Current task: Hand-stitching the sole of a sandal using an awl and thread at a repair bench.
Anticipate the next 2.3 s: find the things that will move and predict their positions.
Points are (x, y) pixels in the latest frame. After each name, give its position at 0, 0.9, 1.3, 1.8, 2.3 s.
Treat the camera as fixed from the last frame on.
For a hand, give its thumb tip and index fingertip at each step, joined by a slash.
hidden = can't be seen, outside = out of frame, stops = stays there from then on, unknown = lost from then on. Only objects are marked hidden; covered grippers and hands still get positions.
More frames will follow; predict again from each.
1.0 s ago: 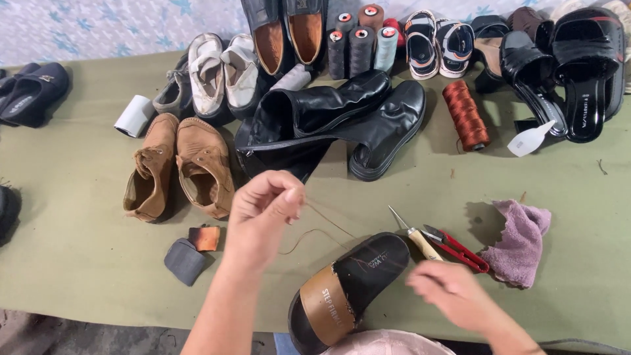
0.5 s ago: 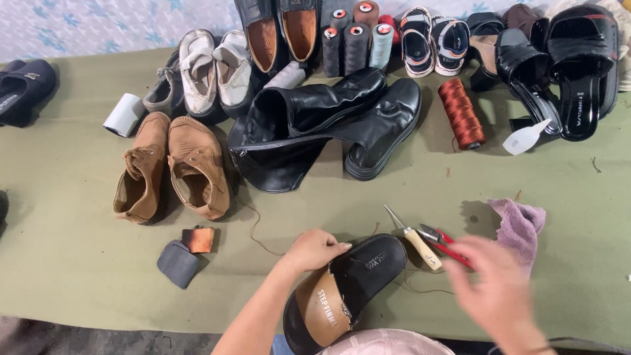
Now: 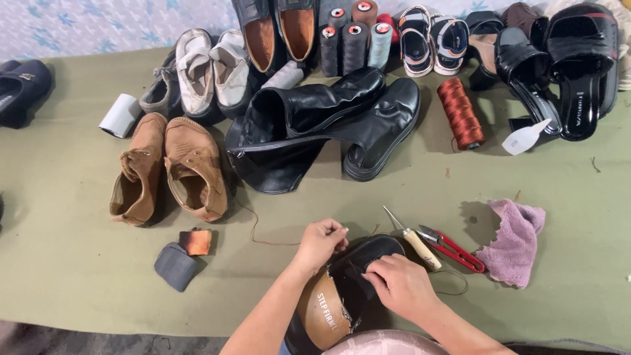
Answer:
length of brown thread: (347, 243) (326, 226) (337, 226) (337, 219) (337, 220)
left hand: (346, 229)/(343, 237) (348, 245)/(338, 260) (345, 238)/(342, 245) (338, 230)/(334, 239) (343, 227)/(337, 235)
right hand: (368, 273)/(375, 279) (356, 269)/(365, 273) (356, 272)/(361, 263) (357, 279)/(367, 283) (355, 280)/(365, 287)

